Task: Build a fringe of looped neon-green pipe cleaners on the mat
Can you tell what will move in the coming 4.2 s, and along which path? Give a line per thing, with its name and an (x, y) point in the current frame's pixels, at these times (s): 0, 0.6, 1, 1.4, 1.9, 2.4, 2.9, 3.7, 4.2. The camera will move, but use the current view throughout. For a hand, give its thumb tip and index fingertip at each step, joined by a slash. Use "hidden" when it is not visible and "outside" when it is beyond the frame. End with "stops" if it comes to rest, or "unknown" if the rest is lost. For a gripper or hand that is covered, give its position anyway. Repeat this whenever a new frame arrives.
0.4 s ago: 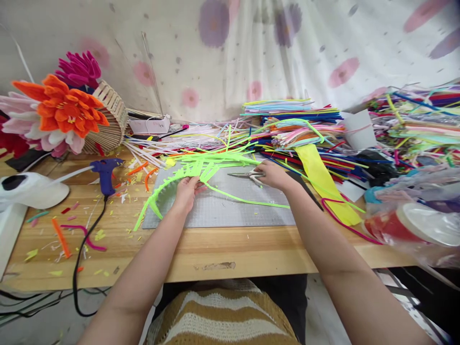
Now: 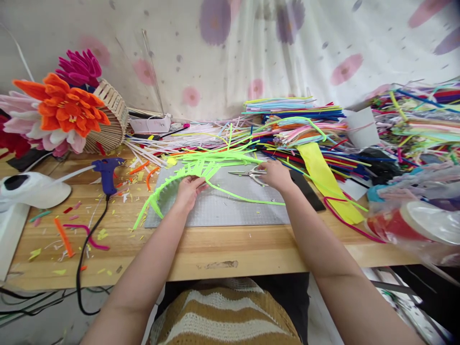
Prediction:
neon-green pipe cleaner fringe: (178, 175) (179, 173) (174, 183) (193, 191) (192, 196) (195, 202) (198, 210) (197, 206) (196, 204)
single neon-green pipe cleaner: (244, 199) (252, 200) (252, 160) (261, 157) (218, 167) stops
left hand: (206, 178)/(202, 176) (207, 176)/(201, 177) (211, 176)/(208, 164) (212, 180)/(211, 176) (211, 180)/(210, 178) unknown
right hand: (259, 175)/(257, 170) (210, 186)/(210, 185) (216, 168)/(220, 171) (219, 164)/(222, 163) (216, 180)/(216, 174) (226, 187)/(226, 187) (221, 192)/(220, 187) (218, 194)/(215, 186) (209, 190)/(209, 181)

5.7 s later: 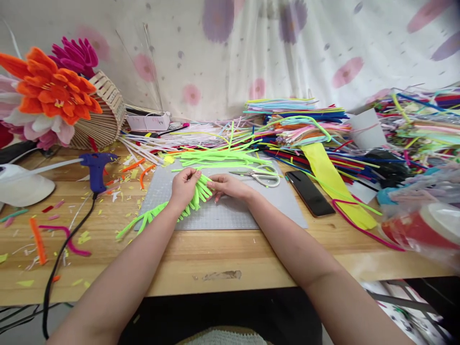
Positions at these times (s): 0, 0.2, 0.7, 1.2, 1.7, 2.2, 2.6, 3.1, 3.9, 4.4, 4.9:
neon-green pipe cleaner fringe: (186, 206) (187, 206) (185, 204) (185, 206) (180, 206) (174, 203) (179, 207) (181, 211) stops
single neon-green pipe cleaner: (218, 167) (218, 167) (218, 167) (220, 166) (242, 157) (251, 189) (253, 187) (258, 195) (254, 192) stops
left hand: (201, 172)/(199, 180) (201, 172)/(199, 177) (197, 169)/(195, 174) (204, 179)/(202, 183) (206, 184)/(201, 181) (182, 168)/(183, 169) (196, 175)/(195, 176) (207, 180)/(203, 179) (211, 183)/(207, 182) (207, 183)/(206, 182) (205, 180)/(208, 179)
right hand: (205, 187)/(206, 190) (208, 179)/(209, 188) (204, 184)/(209, 188) (219, 164)/(219, 167) (207, 156)/(205, 157) (240, 189)/(240, 190) (220, 181)/(217, 182) (215, 181)/(213, 185) (211, 184)/(208, 188) (211, 186)/(208, 190) (211, 185)/(208, 185)

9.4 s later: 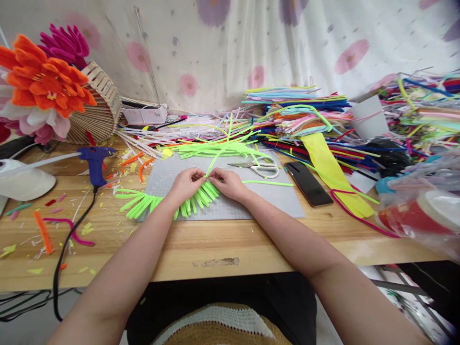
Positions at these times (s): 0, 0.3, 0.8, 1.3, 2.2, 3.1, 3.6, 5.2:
neon-green pipe cleaner fringe: (183, 205) (182, 206) (184, 207) (182, 206) (185, 207) (182, 205) (181, 204) (171, 202)
white-handled scissors: (258, 167) (258, 167) (258, 167) (258, 167) (258, 167) (258, 167) (258, 167) (275, 155)
single neon-green pipe cleaner: (250, 182) (249, 182) (246, 182) (246, 186) (247, 188) (202, 221) (217, 221) (220, 221)
left hand: (207, 179)/(206, 177) (204, 177)/(202, 178) (204, 171)/(201, 172) (198, 165)/(196, 169) (204, 168)/(202, 171) (204, 168)/(200, 172) (205, 170)/(202, 173) (196, 175)/(188, 156)
right hand: (210, 179)/(209, 179) (210, 180)/(209, 181) (209, 177)/(207, 179) (213, 174)/(210, 176) (215, 174)/(215, 177) (214, 185)/(210, 182) (216, 184)/(214, 182) (275, 162)/(273, 159)

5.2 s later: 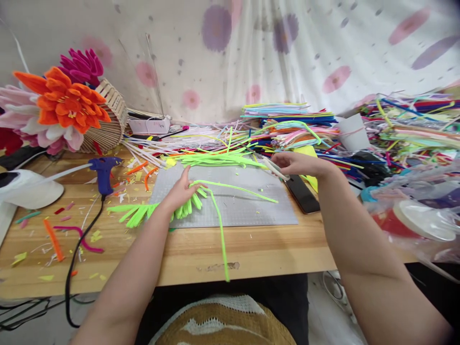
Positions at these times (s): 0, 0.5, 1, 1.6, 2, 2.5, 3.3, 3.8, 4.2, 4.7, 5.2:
white-handled scissors: (272, 168) (210, 177) (218, 184) (218, 184) (218, 184) (232, 173) (261, 181) stops
single neon-green pipe cleaner: (221, 228) (221, 230) (219, 234) (219, 238) (215, 237) (211, 232) (233, 217) (256, 196) (248, 190) (245, 183) (246, 184)
left hand: (200, 185)/(191, 166) (205, 189)/(199, 171) (205, 187)/(206, 184) (204, 188)/(206, 184) (207, 185)/(204, 181) (208, 183)/(205, 181) (198, 175)/(197, 172) (203, 177)/(202, 179) (206, 179)/(202, 179) (203, 175)/(200, 178) (203, 175)/(200, 177)
right hand: (271, 174)/(270, 171) (207, 189)/(212, 181) (217, 198)/(219, 178) (219, 195)/(223, 180) (217, 194)/(223, 182) (228, 180)/(234, 174) (222, 189)/(214, 189) (213, 186)/(214, 190) (209, 188)/(210, 187) (210, 186)/(210, 191) (209, 188)/(211, 192)

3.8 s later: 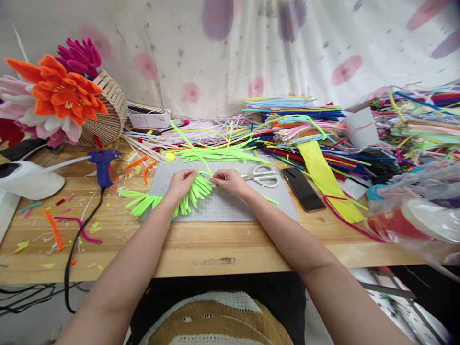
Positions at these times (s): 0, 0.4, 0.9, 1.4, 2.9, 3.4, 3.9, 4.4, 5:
single neon-green pipe cleaner: (255, 192) (247, 186) (244, 178) (245, 179) (218, 138) (246, 161) (253, 189) (263, 168) (257, 163)
right hand: (211, 180)/(213, 185) (207, 182)/(209, 182) (209, 180)/(208, 186) (207, 182)/(209, 186) (207, 166)/(209, 170) (201, 171)/(193, 170) (204, 171)/(207, 173) (205, 182)/(209, 184) (207, 184)/(209, 186)

